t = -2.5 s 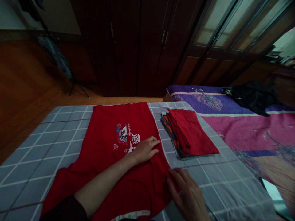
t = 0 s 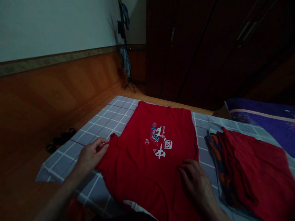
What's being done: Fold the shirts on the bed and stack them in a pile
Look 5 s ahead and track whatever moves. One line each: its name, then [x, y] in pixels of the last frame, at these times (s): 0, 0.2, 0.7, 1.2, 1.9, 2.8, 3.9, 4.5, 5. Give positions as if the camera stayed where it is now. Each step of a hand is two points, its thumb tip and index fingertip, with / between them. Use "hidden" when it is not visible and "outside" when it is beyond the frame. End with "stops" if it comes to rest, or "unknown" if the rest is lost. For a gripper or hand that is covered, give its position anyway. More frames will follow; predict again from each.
red T-shirt with white print: [154, 153] [157, 154] [157, 154] [155, 154] [155, 147] [158, 137] [157, 141] [153, 152] [153, 152]
left hand: [111, 146]/[110, 146] [128, 168]/[130, 162] [132, 161]/[134, 146] [133, 154]/[136, 138] [139, 107]/[138, 105] [140, 103]/[142, 103] [147, 109]/[147, 103] [141, 111]/[141, 104] [105, 191]/[123, 176]
right hand: [182, 169]/[180, 168] [180, 168]/[179, 162] [178, 169]/[179, 160] [171, 172]/[175, 155] [192, 119]/[194, 118] [198, 112]/[199, 114] [180, 115]/[186, 110] [182, 167]/[181, 149] outside/[182, 213]

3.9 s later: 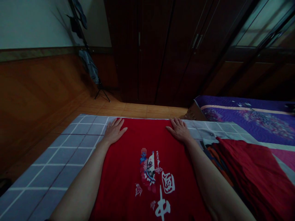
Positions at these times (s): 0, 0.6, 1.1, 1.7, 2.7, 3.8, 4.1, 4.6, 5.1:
red T-shirt with white print: [148, 175] outside outside outside outside [150, 203] [155, 202] [156, 205] [154, 205]
left hand: [126, 128]/[125, 120] [117, 137]/[115, 125] outside outside unknown
right hand: [167, 127]/[171, 119] outside/[192, 201] outside outside outside outside/[199, 199] outside outside outside

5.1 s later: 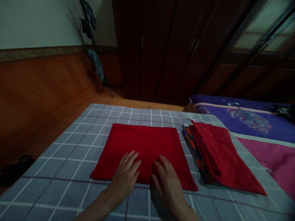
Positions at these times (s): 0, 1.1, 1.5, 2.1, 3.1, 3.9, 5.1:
left hand: [135, 170]/[141, 162] [130, 142]/[128, 130] stops
right hand: [156, 175]/[156, 162] [156, 160]/[160, 146] [141, 149]/[144, 136] [141, 129]/[141, 126] [149, 118]/[146, 119] [144, 125]/[142, 126] [148, 119]/[149, 123]

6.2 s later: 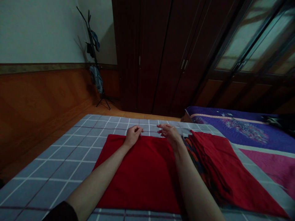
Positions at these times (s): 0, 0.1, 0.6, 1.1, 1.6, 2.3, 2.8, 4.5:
red T-shirt with white print: [141, 172] [142, 171] [138, 170] [139, 169] [139, 170] [138, 169] [138, 169] [134, 169]
left hand: [142, 128]/[143, 132] [142, 127]/[143, 130] [137, 125]/[135, 128] unknown
right hand: [161, 125]/[162, 126] [153, 127]/[155, 129] [140, 136]/[141, 137] [140, 136]/[141, 137] [142, 134]/[142, 137] [143, 137]/[142, 135] [142, 135]/[143, 128] unknown

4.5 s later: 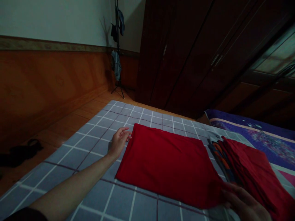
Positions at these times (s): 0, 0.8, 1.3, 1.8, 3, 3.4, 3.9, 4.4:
red T-shirt with white print: [166, 163] [148, 153] [148, 155] stops
left hand: [129, 132]/[129, 129] [136, 141]/[134, 130] [132, 140]/[134, 129] [140, 147]/[144, 139] [145, 170]/[147, 143] unknown

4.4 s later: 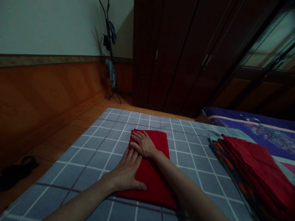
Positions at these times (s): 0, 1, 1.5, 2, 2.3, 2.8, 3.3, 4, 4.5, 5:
red T-shirt with white print: [147, 166] [147, 166] [147, 166] [147, 166] [147, 166] [147, 166] [147, 166] [147, 164] [143, 164] [173, 163]
left hand: [144, 193]/[144, 152] [144, 208]/[146, 159] [141, 204]/[145, 159] [144, 205]/[146, 159] [144, 206]/[146, 159] [162, 175]/[159, 146] [155, 159]/[151, 141] [144, 145]/[137, 132] [141, 140]/[136, 138] [184, 143]/[173, 130]
right hand: [131, 144]/[131, 135] outside/[155, 186] [154, 180]/[155, 155] [152, 157]/[156, 143] [152, 158]/[156, 142] [153, 160]/[154, 143] [154, 158]/[157, 143] [158, 170]/[164, 148] [178, 184]/[181, 159] [184, 176]/[183, 153]

